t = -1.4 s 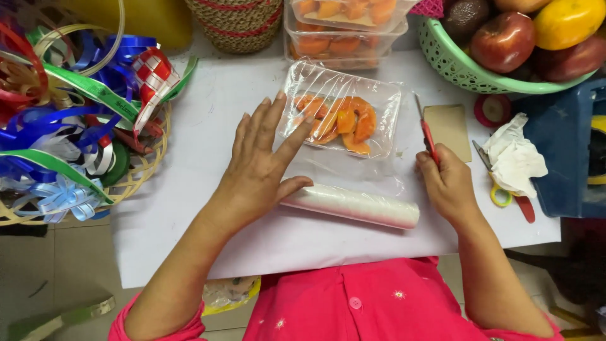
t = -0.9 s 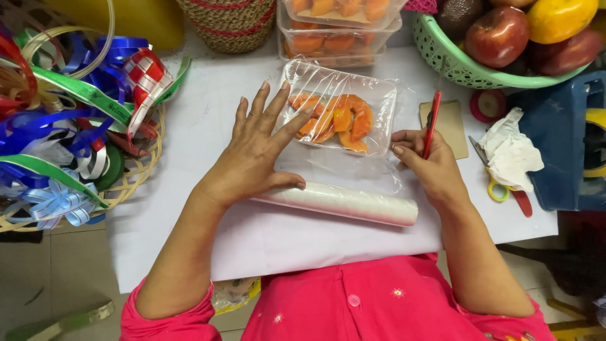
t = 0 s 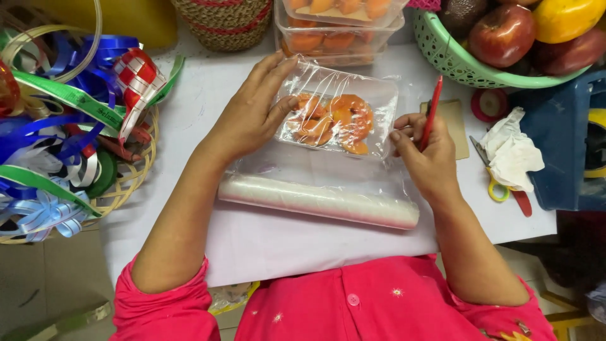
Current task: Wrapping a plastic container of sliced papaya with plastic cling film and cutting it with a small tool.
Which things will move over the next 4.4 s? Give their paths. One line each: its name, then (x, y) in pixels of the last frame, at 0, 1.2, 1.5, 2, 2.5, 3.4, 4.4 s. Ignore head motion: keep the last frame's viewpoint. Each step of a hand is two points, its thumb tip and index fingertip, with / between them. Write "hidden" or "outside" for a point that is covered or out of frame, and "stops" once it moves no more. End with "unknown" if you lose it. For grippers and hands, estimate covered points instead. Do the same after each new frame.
red utility knife: (432, 112) (369, 178) (353, 177) (329, 176) (322, 175) (318, 173) (381, 180)
left hand: (293, 100)/(295, 62) (322, 125)/(332, 78) (302, 175)/(301, 114) (296, 191)/(286, 132) stops
right hand: (398, 134)/(416, 133) (394, 191)/(393, 188) (378, 194)/(371, 181) (358, 191)/(352, 178) (362, 190)/(345, 177) (373, 199)/(331, 174) (446, 204)/(399, 182)

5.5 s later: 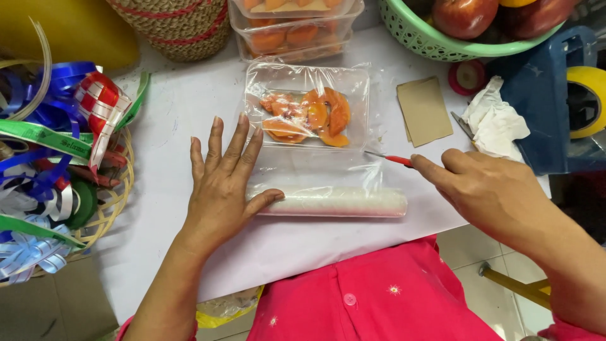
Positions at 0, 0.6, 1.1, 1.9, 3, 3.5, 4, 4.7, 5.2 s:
clear plastic container of sliced papaya: (306, 109) (306, 109) (306, 109) (306, 109) (306, 109) (306, 109) (306, 109) (305, 108) (296, 137)
roll of cling film: (311, 201) (312, 202) (313, 204) (297, 204) outside hidden hidden outside hidden
red utility knife: (403, 162) (444, 160) (450, 142) (375, 193) (411, 92) (421, 74) (418, 74) (388, 95) (378, 102)
left hand: (281, 194)/(260, 133) (280, 196)/(260, 134) (281, 196)/(259, 133) (283, 235)/(260, 215) (120, 105)/outside unknown
right hand: (456, 173)/(426, 164) (484, 168)/(460, 160) (485, 158)/(469, 142) (395, 206)/(380, 191) (422, 117)/(421, 103) (431, 99)/(429, 83) (426, 100)/(424, 85) (391, 116)/(379, 106) (382, 124)/(371, 114)

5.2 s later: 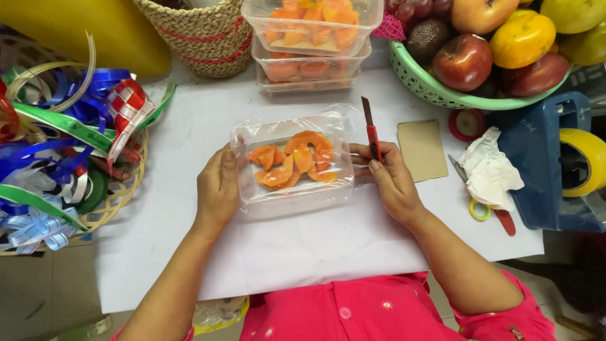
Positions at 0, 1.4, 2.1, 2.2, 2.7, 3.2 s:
clear plastic container of sliced papaya: (294, 161) (289, 154) (278, 138) (276, 141) stops
red utility knife: (373, 140) (392, 134) (392, 128) (377, 116) (346, 120) (348, 149)
left hand: (227, 151)/(242, 140) (319, 183)/(333, 156) (297, 183)/(318, 163) (298, 200)/(315, 165) (266, 202)/(236, 166) (241, 180)/(222, 146)
right hand: (374, 160)/(365, 150) (380, 153)/(386, 146) (389, 140)/(384, 138) (377, 129)/(370, 116) (346, 132)/(344, 131) (342, 162)/(334, 156)

